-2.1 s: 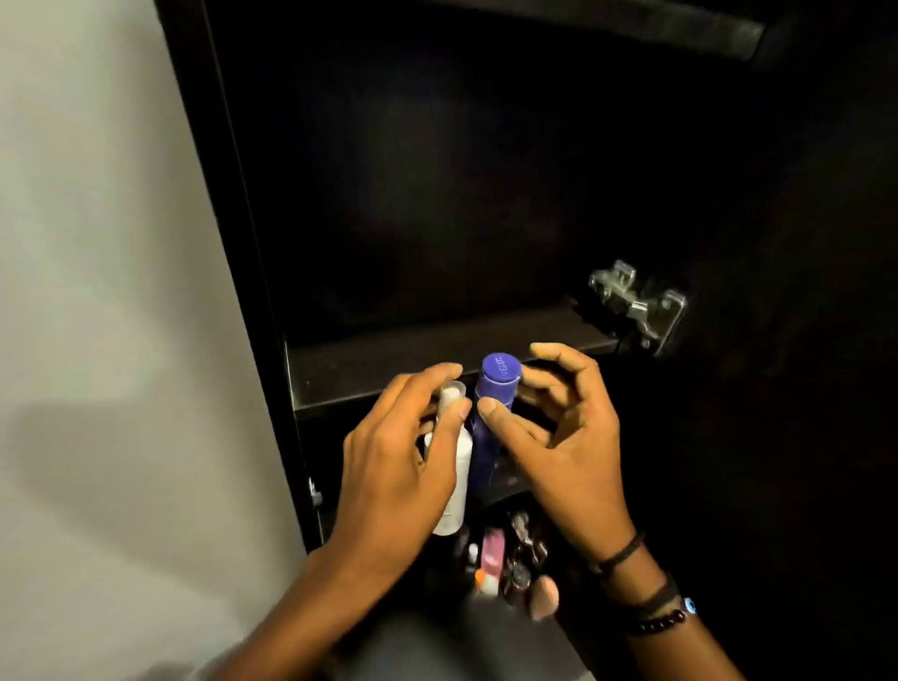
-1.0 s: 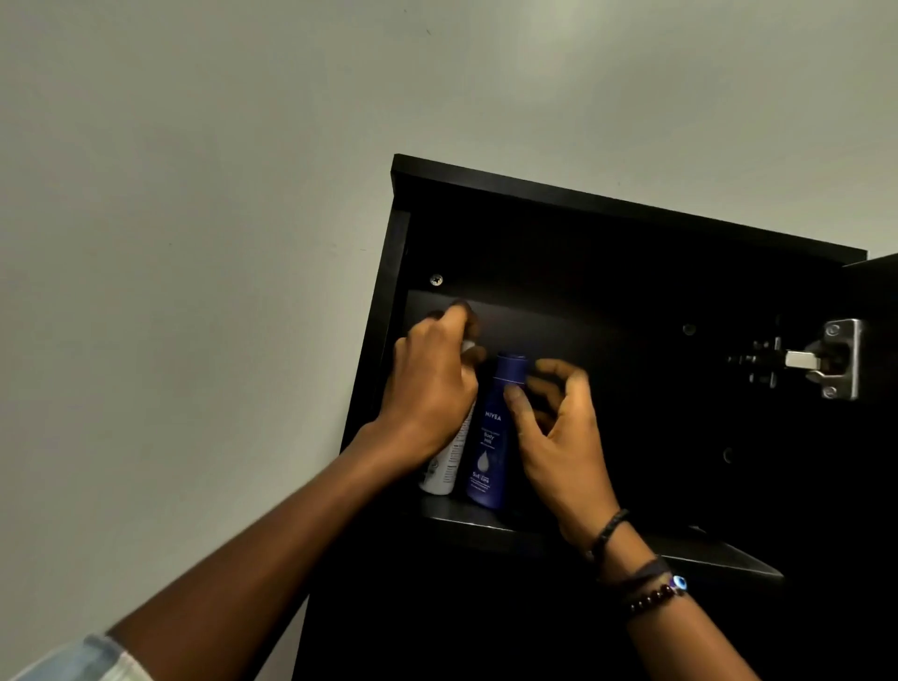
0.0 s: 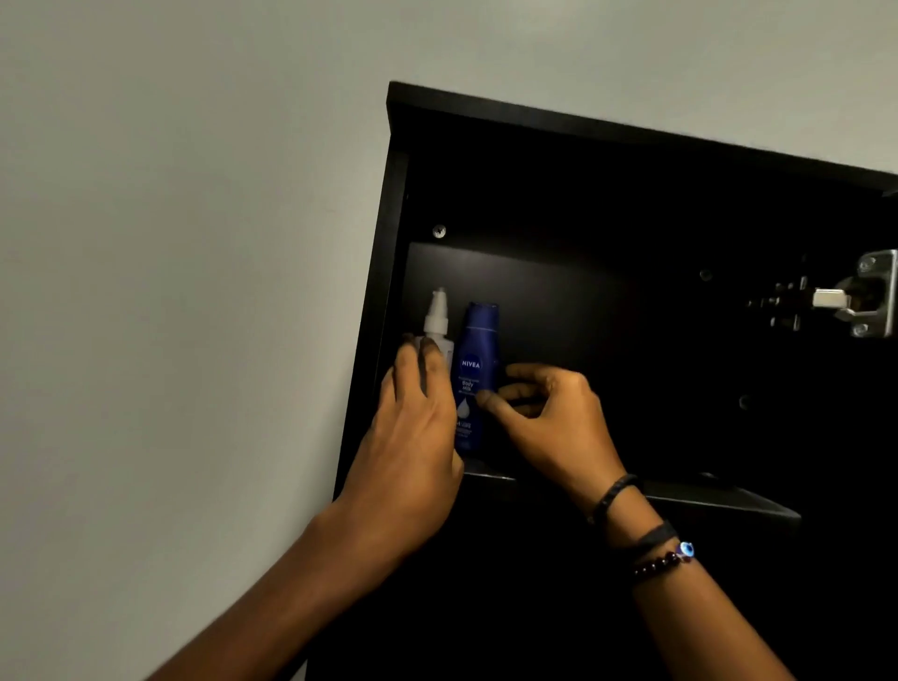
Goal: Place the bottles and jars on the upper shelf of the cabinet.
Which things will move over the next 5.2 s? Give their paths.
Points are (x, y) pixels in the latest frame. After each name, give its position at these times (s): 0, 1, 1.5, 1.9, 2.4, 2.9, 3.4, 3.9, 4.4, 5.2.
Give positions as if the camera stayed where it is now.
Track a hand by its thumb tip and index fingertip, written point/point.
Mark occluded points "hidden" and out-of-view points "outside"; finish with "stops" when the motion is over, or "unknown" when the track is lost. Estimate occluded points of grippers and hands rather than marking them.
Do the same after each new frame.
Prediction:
left hand: (459, 422)/(444, 324) outside outside outside outside outside outside outside outside outside
right hand: (472, 394)/(499, 366) outside outside outside outside outside outside outside outside outside

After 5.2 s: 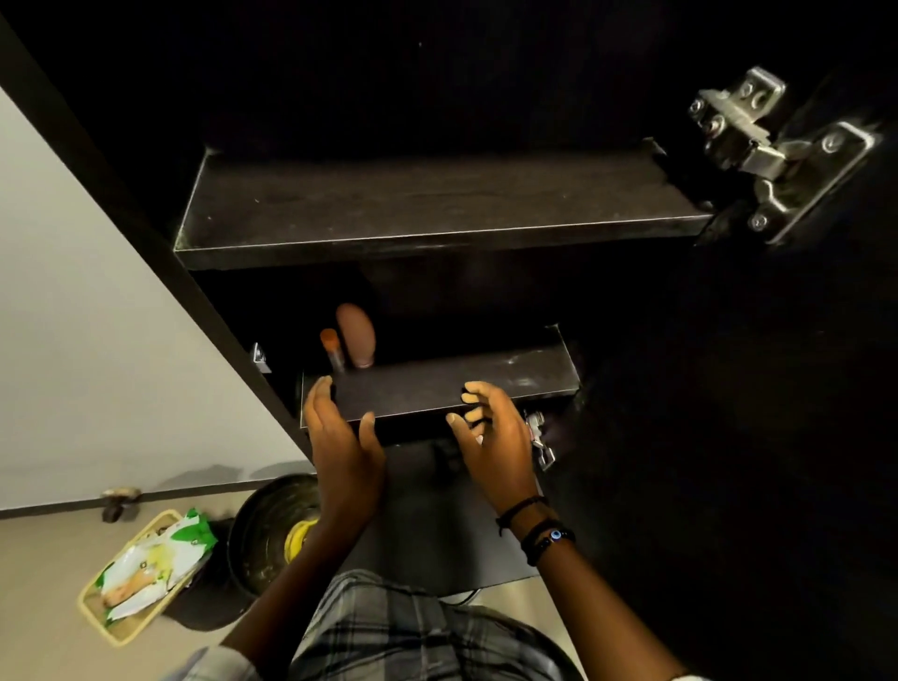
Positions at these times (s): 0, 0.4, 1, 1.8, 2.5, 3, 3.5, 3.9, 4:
white-capped nail polish bottle: (476, 445) (476, 445) (464, 446) (442, 450) (274, 104) (278, 71) (285, 103) stops
red and black bottle: hidden hidden hidden (508, 442) (379, 93) (338, 76) (340, 94) stops
left hand: (366, 415)/(327, 378) (434, 451)/(434, 425) (469, 465)/(496, 426) (449, 448)/(449, 428) (264, 77)/outside (269, 38)/outside (278, 79)/outside (460, 353)/(465, 305) (487, 415)/(495, 379)
right hand: (453, 416)/(465, 387) (518, 457)/(518, 450) (528, 488)/(512, 454) (497, 449)/(518, 417) (371, 94)/(415, 10) (313, 73)/outside (326, 101)/(374, 25) (480, 326)/(520, 247) (512, 383)/(550, 322)

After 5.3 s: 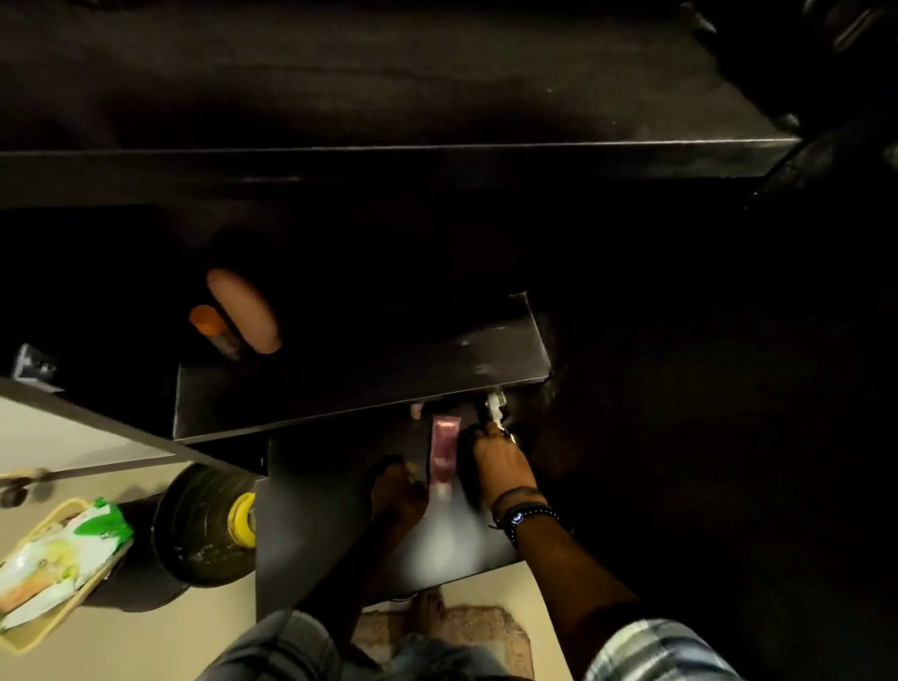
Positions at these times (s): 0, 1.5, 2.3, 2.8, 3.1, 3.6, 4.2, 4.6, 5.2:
pink tube with white cap: (443, 452) (343, 369) (315, 359) (331, 353) (308, 362) (318, 354) stops
small dark bottle with blue-white label: hidden (448, 354) outside outside outside stops
small pink bottle: (417, 411) (417, 411) (417, 411) (417, 411) (417, 411) (415, 415) (409, 476) (400, 398) outside
left hand: (415, 480)/(409, 475) (297, 403)/(293, 398) (285, 375)/(266, 335) (303, 350)/(298, 321) (325, 390)/(337, 390) (354, 466)/(367, 439) (325, 495)/(332, 465) (373, 446)/(390, 390) outside
right hand: (493, 447)/(478, 429) (456, 363)/(472, 326) unknown

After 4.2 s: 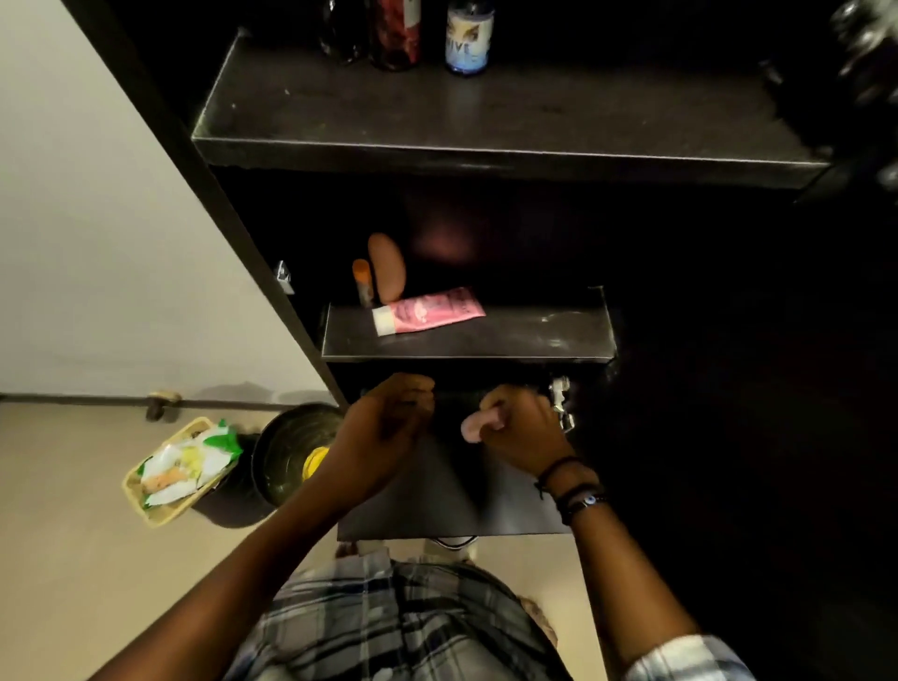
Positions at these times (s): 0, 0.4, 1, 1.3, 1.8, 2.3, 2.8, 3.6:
small pink bottle: (481, 423) (520, 304) outside outside outside stops
black cabinet door: (800, 421) (800, 421) (800, 421) (800, 421) (800, 421) (800, 421) outside (808, 303)
left hand: (427, 408)/(433, 389) (496, 336)/(510, 305) (407, 104)/(398, 8) (388, 106)/(380, 12) (345, 136)/(346, 44) (380, 377)/(404, 332) outside/(477, 641) (179, 680)/(216, 615)
right hand: (489, 427)/(485, 411) (531, 317)/(528, 259) outside outside outside (604, 492)/(690, 499) outside outside

